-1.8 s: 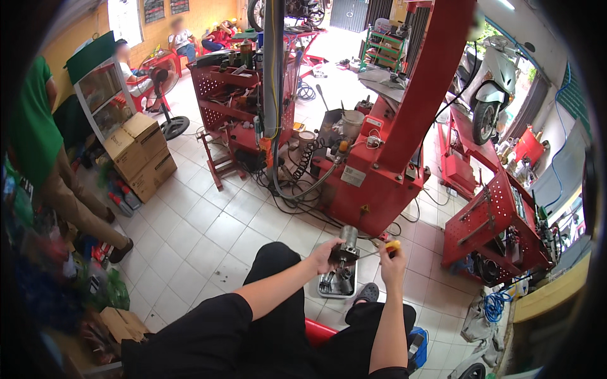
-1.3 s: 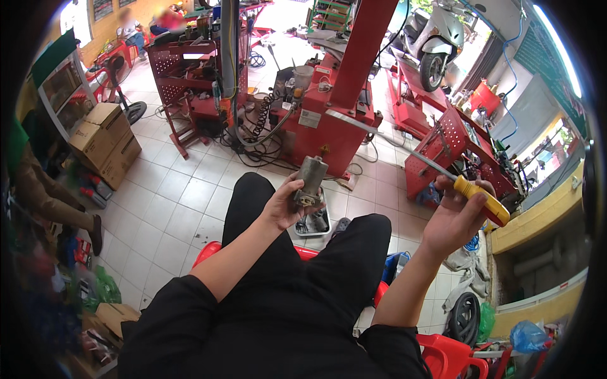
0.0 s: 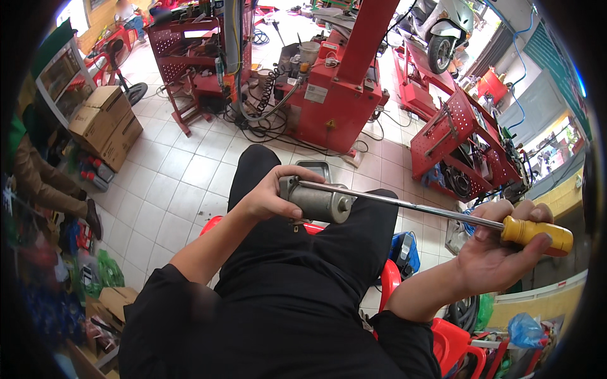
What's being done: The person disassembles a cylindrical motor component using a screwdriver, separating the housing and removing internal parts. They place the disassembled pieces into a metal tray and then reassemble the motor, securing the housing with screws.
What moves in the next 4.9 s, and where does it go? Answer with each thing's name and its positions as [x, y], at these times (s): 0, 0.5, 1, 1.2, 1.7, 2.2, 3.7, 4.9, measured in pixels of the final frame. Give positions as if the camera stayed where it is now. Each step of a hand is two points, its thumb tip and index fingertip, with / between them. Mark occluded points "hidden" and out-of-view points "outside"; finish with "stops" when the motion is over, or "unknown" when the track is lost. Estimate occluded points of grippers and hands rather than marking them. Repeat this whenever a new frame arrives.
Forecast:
cylindrical metal starter motor: [316, 200] [319, 201] [328, 190] [331, 194] [332, 216] [312, 221] [319, 226] [319, 170]
long screwdriver with yellow and red handle: [455, 216] [447, 193] [441, 176] [433, 172] [438, 194] [347, 270] [321, 294] [337, 195]
left hand: [298, 216]/[320, 180] [302, 221]/[324, 184] [319, 210]/[331, 177] [321, 211]/[333, 179] [328, 191]/[336, 204] [323, 194]/[326, 213] [316, 205]/[333, 215] [316, 153]/[324, 162]
right hand: [550, 243]/[533, 206] [536, 186]/[519, 180] [505, 151]/[493, 163] [493, 147]/[484, 159] [457, 175]/[446, 180] [319, 299]/[345, 295] [319, 244]/[330, 220] [327, 202]/[336, 186]

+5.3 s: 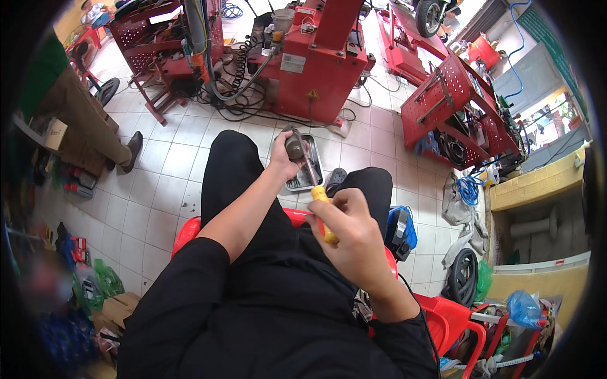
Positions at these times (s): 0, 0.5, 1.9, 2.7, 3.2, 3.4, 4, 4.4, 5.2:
cylindrical metal starter motor: [294, 148] [295, 151] [299, 151] [298, 150] [298, 151] [298, 153] [298, 151] [302, 157] [307, 163]
long screwdriver with yellow and red handle: [316, 187] [313, 192] [325, 186] [329, 182] [324, 187] [323, 187] [327, 179] [330, 193] [338, 197]
left hand: [290, 131]/[299, 137] [289, 134]/[302, 141] [294, 135]/[305, 142] [292, 135]/[302, 141] [295, 135]/[301, 141] [294, 137]/[302, 143] [292, 136]/[301, 142] [296, 140]/[306, 147] [302, 145]/[313, 155]
right hand: [315, 224]/[316, 209] [310, 233]/[310, 222] [324, 218]/[332, 202] [334, 205]/[349, 203] [326, 218]/[332, 211] [320, 216]/[337, 206] [330, 201]/[345, 185] [317, 171]/[329, 169] [323, 177]/[340, 188]

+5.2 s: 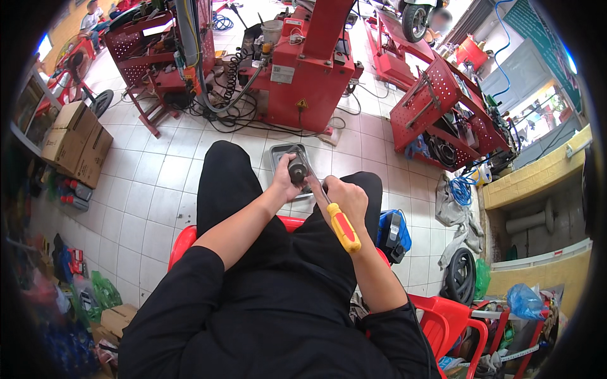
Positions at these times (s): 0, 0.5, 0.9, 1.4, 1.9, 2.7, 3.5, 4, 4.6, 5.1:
cylindrical metal starter motor: [298, 171] [298, 171] [297, 172] [298, 173] [290, 160] [292, 162] [294, 161] [295, 162] [298, 133] [311, 143]
long screwdriver with yellow and red handle: [328, 201] [326, 197] [330, 206] [317, 214] [318, 215] [318, 220] [319, 221] [320, 223] [320, 215] [320, 215]
left hand: [292, 153]/[303, 162] [292, 154]/[303, 161] [293, 155]/[305, 163] [295, 154]/[306, 163] [287, 146]/[297, 152] [291, 148]/[299, 151] [293, 151]/[300, 152] [297, 153]/[298, 154] [302, 137]/[291, 107] [318, 155]/[303, 101]
right hand: [312, 182]/[330, 192] [311, 179]/[318, 178] [311, 181]/[328, 193] [305, 191]/[305, 187] [313, 183]/[306, 185] [311, 186]/[305, 191] [315, 183]/[308, 188] [315, 182]/[309, 187] [322, 175]/[316, 180] [324, 196]/[320, 200]

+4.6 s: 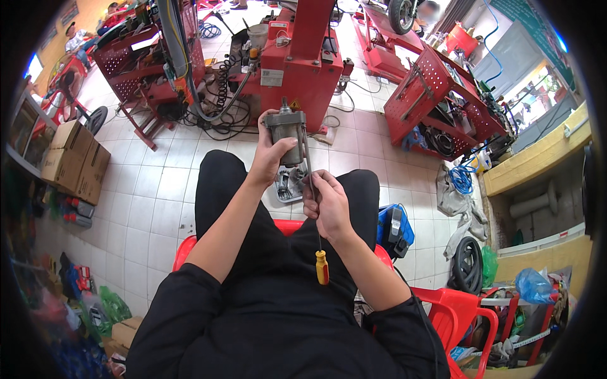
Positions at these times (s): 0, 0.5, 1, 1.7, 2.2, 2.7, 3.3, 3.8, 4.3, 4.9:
cylindrical metal starter motor: [287, 136] [299, 146] [300, 148] [304, 129] [283, 132] [265, 95] [271, 114] stops
long screwdriver with yellow and red handle: [316, 216] [314, 217] [315, 220] [327, 205] [312, 197] [294, 149] [297, 142] [300, 150] [300, 149] [302, 145]
left hand: [292, 140]/[279, 110] [307, 157]/[287, 104] [307, 166]/[288, 105] [316, 148]/[291, 80] [293, 142]/[270, 101] [268, 94]/[264, 84] [272, 111]/[271, 109] [273, 113]/[271, 109] [275, 115]/[269, 109] [278, 115]/[270, 108]
right hand: [315, 176]/[309, 181] [317, 197]/[313, 201] [312, 205]/[311, 206] [321, 192]/[328, 191] [314, 177]/[301, 187] [286, 117]/[278, 124] [286, 129]/[291, 132] [288, 128]/[287, 134] [287, 127]/[291, 133] [293, 125]/[291, 130]

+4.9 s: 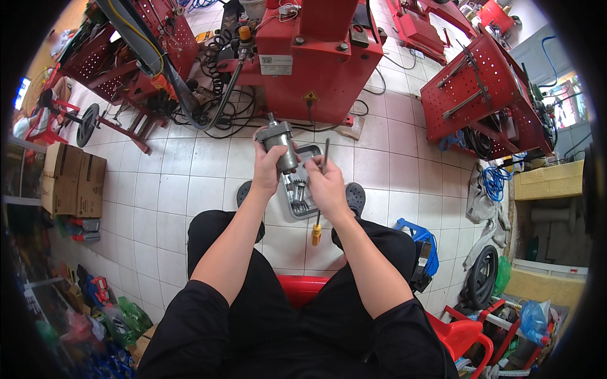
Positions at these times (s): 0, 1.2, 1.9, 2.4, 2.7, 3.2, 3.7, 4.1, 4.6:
cylindrical metal starter motor: [279, 146] [301, 159] [300, 159] [302, 159] [299, 159] [301, 160] [271, 148] [278, 162] [265, 151]
long screwdriver with yellow and red handle: [321, 194] [329, 189] [331, 189] [332, 189] [331, 189] [332, 190] [337, 197] [326, 205] [309, 190]
left hand: [284, 147]/[272, 129] [308, 167]/[293, 139] [307, 166]/[292, 139] [308, 167]/[293, 140] [308, 166]/[293, 140] [308, 166]/[292, 141] [269, 140]/[274, 141] [271, 150]/[280, 153] [259, 140]/[266, 145]
right hand: [308, 163]/[305, 168] [317, 155]/[316, 160] [318, 157]/[317, 161] [316, 158]/[319, 159] [319, 155]/[318, 157] [316, 158]/[316, 161] [323, 162]/[324, 165] [307, 172]/[312, 177] [301, 162]/[303, 169]

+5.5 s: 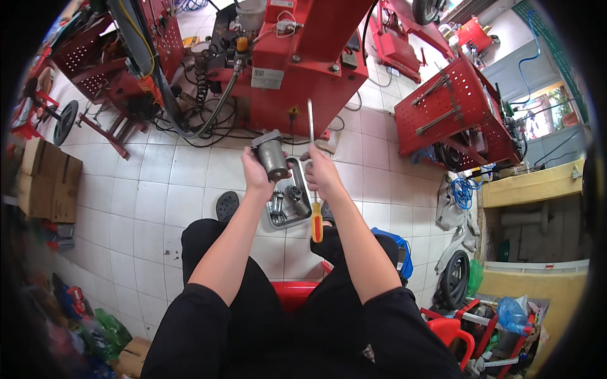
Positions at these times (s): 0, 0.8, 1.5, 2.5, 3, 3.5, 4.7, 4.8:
cylindrical metal starter motor: [271, 156] [260, 146] [261, 145] [231, 142] [227, 141] [233, 140] [245, 142] [247, 142]
long screwdriver with yellow and red handle: [314, 172] [286, 207] [284, 209] [279, 201] stops
left hand: [248, 145]/[273, 141] [236, 139]/[262, 136] [252, 144]/[248, 133] [234, 130]/[221, 135] [236, 130]/[219, 134] [215, 137]/[219, 130] [227, 138]/[232, 132] [228, 138]/[233, 132]
right hand: [308, 149]/[301, 162] [279, 193]/[281, 209] [280, 191]/[285, 210] [282, 218]/[289, 226] [283, 215]/[293, 223] [283, 216]/[294, 232] [282, 206]/[279, 213] [280, 207]/[278, 213]

